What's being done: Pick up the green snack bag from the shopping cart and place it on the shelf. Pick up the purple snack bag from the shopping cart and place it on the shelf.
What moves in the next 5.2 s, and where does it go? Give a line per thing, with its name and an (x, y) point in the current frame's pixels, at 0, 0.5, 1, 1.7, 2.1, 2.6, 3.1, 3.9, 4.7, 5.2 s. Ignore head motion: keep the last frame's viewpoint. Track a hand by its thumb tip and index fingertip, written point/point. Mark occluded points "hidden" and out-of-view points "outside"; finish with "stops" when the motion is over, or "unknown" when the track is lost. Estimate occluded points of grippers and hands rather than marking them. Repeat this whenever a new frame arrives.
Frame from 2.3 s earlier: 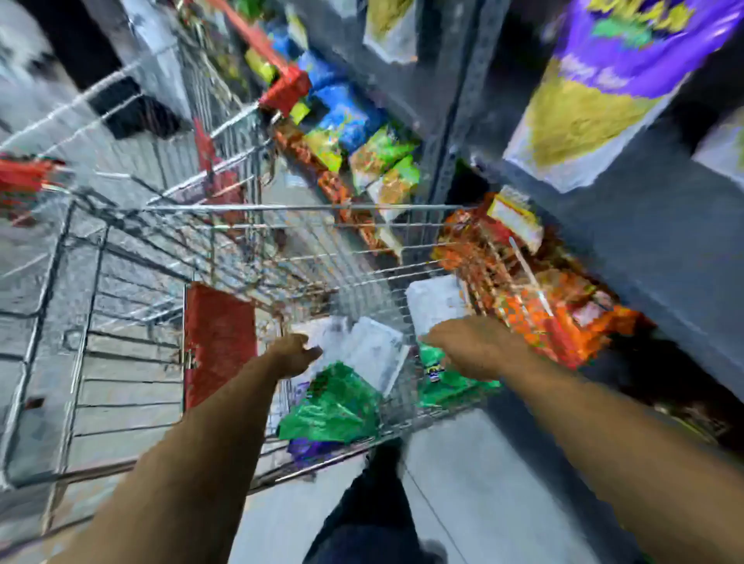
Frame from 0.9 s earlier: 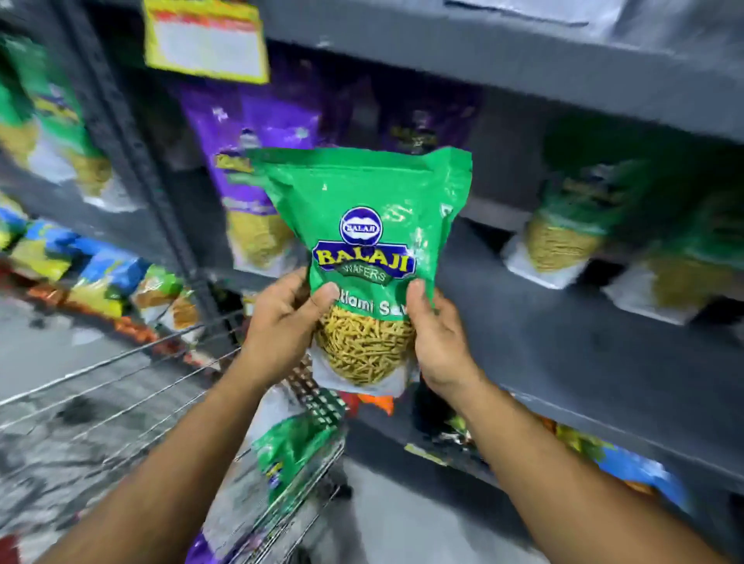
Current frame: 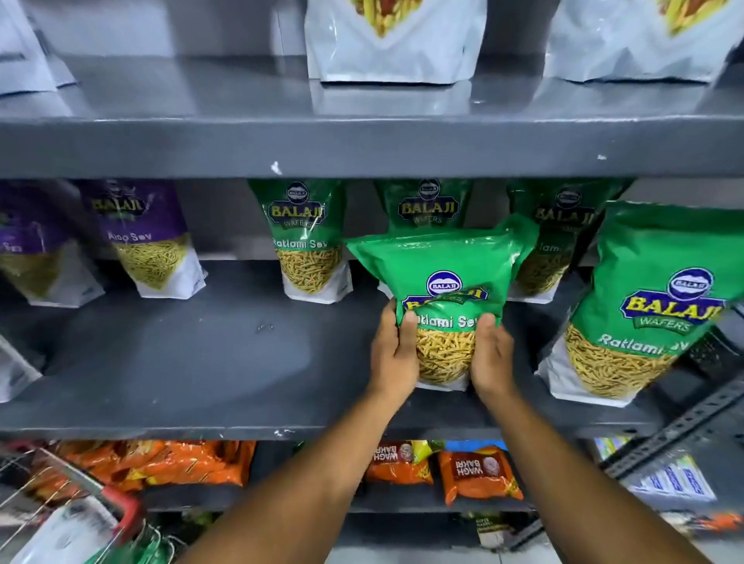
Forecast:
green Balaji Ratlami Sev bag: (444, 308) (477, 314) hidden hidden hidden hidden hidden hidden hidden hidden
purple Balaji Aloo Sev bag: outside outside outside outside outside outside outside (37, 315) stops
green Balaji Ratlami Sev bag: (93, 544) (93, 544) (93, 544) (93, 544) (93, 544) (93, 544) (93, 544) (93, 544) outside outside
left hand: (414, 310)/(413, 299) (409, 328)/(384, 303) outside outside outside outside outside outside outside outside
right hand: (485, 306)/(461, 313) (527, 337)/(531, 321) (108, 559)/(111, 543) outside outside outside outside (61, 346)/(134, 315) outside/(68, 552) outside

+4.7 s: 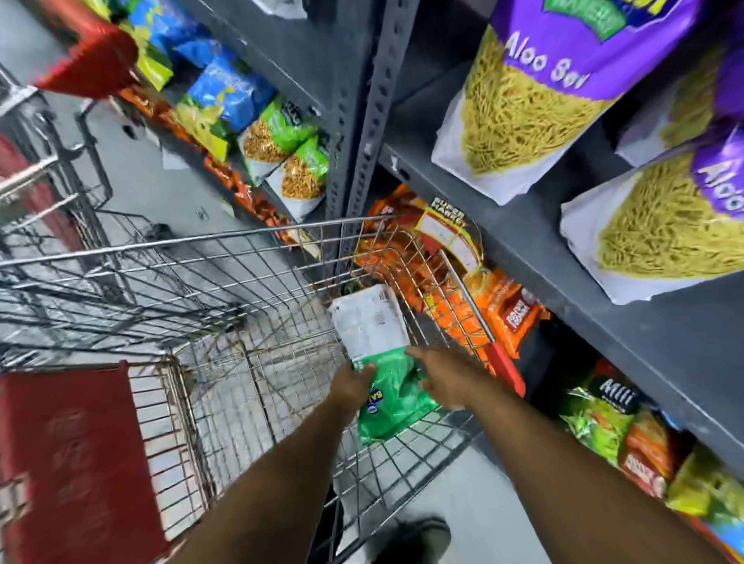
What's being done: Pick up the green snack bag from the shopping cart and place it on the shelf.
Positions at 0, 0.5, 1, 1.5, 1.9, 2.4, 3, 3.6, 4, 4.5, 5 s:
green Balaji Ratlami Sev bag: (381, 363) (360, 358) (521, 359) outside outside outside outside outside stops
left hand: (376, 366)/(375, 370) (344, 335)/(336, 349) (436, 267)/(456, 319) outside outside outside outside outside outside outside outside
right hand: (426, 377)/(405, 347) (411, 400)/(401, 314) (594, 515)/(606, 419) outside outside outside unknown

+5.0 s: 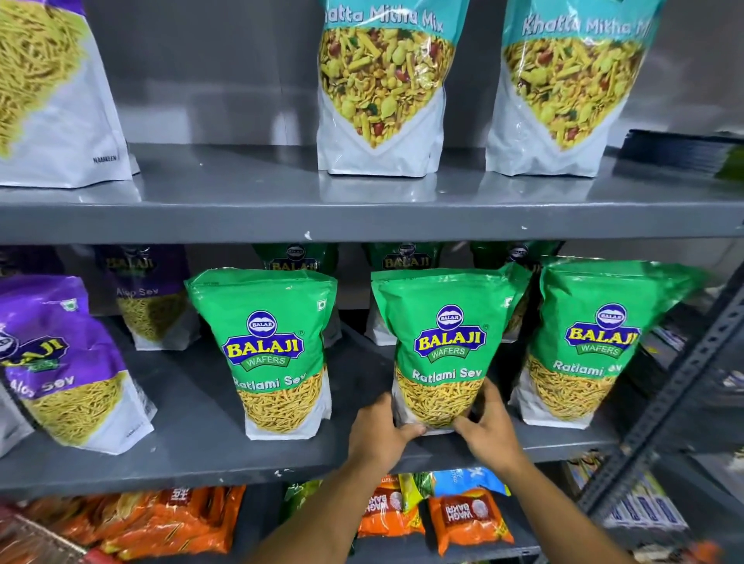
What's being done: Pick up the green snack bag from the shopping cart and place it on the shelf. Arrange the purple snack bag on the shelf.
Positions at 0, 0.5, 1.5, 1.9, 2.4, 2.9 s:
green Balaji Ratlami Sev bag: (445, 347) (217, 391) stops
purple Balaji Aloo Sev bag: (56, 363) (56, 363) (56, 363) (93, 359) (39, 365) (40, 356)
left hand: (427, 424)/(400, 407) (381, 460)/(357, 417) (32, 427)/(37, 414) (46, 399)/(77, 395) (105, 460)/(87, 404) (105, 451)/(88, 402)
right hand: (447, 419)/(467, 376) (428, 467)/(426, 436) (183, 459)/(199, 409) (114, 426)/(144, 408) (66, 287)/(58, 290) outside/(26, 267)

